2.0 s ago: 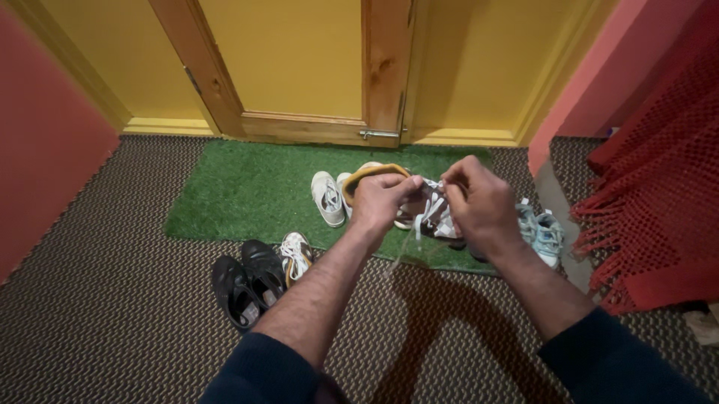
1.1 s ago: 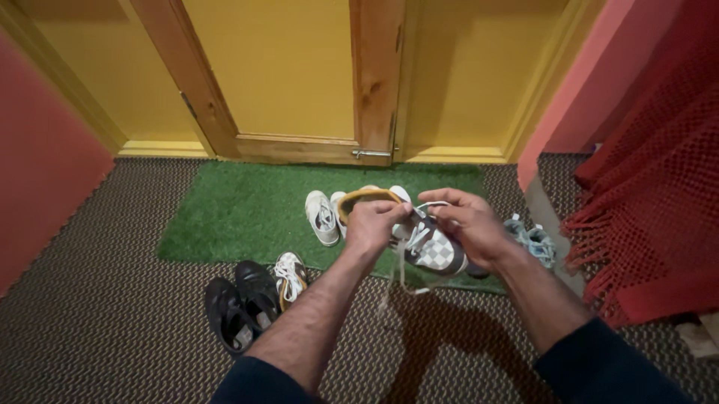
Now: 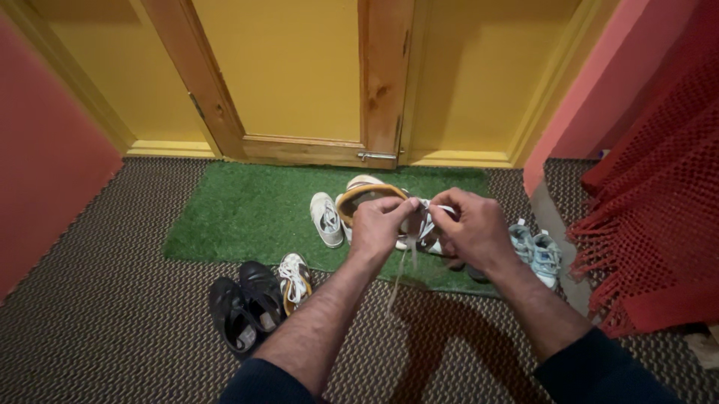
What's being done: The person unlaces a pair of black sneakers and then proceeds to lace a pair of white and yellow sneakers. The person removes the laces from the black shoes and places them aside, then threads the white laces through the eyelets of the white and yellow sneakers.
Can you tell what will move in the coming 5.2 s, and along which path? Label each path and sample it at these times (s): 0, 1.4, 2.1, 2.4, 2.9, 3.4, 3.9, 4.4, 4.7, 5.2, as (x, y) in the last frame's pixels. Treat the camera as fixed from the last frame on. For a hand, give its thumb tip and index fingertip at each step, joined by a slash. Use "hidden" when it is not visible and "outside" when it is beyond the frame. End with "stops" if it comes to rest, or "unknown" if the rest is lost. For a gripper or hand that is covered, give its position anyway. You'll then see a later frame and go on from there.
white, brown and yellow checkered sneaker: (407, 222) (401, 220) (395, 199) (405, 197) (414, 199) (402, 223) (435, 223) (441, 208) (443, 208) (455, 229)
white shoelace: (424, 222) (407, 229) (407, 203) (405, 210) (421, 202) (407, 216) (354, 189) (453, 208) (453, 206) (470, 224)
left hand: (415, 201)/(414, 208) (398, 188)/(399, 198) (386, 174)/(391, 182) (394, 176)/(401, 184) (405, 178)/(409, 182) (407, 203)/(402, 201) (254, 180)/(247, 186) (333, 181)/(321, 165) (419, 221)/(420, 189) (436, 248)/(424, 241)
right hand: (433, 210)/(434, 206) (429, 207)/(442, 183) (435, 206)/(445, 191) (407, 226)/(411, 216) (447, 205)/(461, 181) (440, 208)/(439, 209) (484, 203)/(477, 212) (497, 197)/(481, 204) (495, 199)/(478, 210) (499, 202)/(500, 201)

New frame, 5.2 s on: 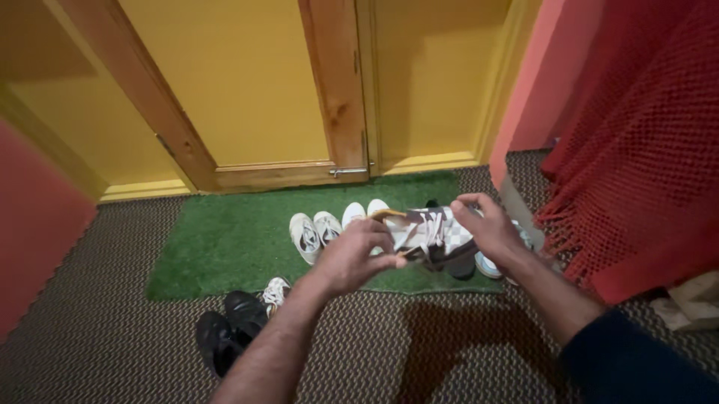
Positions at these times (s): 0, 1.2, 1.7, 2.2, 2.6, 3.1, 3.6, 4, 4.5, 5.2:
white, brown and yellow checkered sneaker: (418, 237) (393, 242) (367, 218) (374, 226) (305, 212) (311, 218) (334, 226) (357, 241) (379, 253) (376, 255)
white shoelace: (431, 230) (401, 238) (366, 216) (379, 229) (376, 221) (409, 199) (444, 188) (433, 239) (395, 249) (395, 251)
left hand: (399, 258)/(388, 253) (377, 222)/(378, 214) (338, 204)/(337, 197) (343, 208)/(345, 199) (280, 201)/(278, 194) (289, 208)/(287, 202) (311, 215)/(311, 208) (339, 225)/(344, 217) (373, 234)/(379, 223) (377, 236)/(382, 227)
right hand: (456, 205)/(460, 203) (429, 214)/(430, 203) (388, 290)/(383, 273) (378, 276)/(376, 276) (442, 224)/(435, 226) (572, 163)/(567, 153) (616, 145)/(625, 119) (558, 161)/(547, 143) (401, 223)/(393, 217) (397, 225)/(396, 220)

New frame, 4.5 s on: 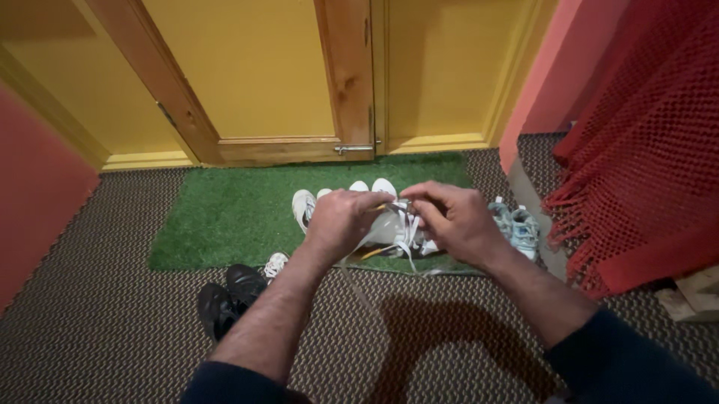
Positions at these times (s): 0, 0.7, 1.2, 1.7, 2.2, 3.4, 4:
white, brown and yellow checkered sneaker: (388, 232) (384, 235) (388, 238) (389, 225) (385, 210) (385, 221) (346, 222)
white shoelace: (406, 229) (405, 231) (409, 240) (386, 211) (384, 210) (395, 202) (387, 204)
left hand: (383, 213)/(389, 202) (387, 215)/(392, 207) (391, 215)/(395, 212) (379, 201)/(383, 193) (367, 192)/(371, 186) (369, 195)/(374, 177) (333, 196)/(330, 189)
right hand: (414, 203)/(405, 197) (409, 204)/(408, 200) (405, 213)/(404, 208) (402, 209)/(402, 196) (385, 225)/(381, 232) (390, 227)/(388, 231) (450, 237)/(449, 245)

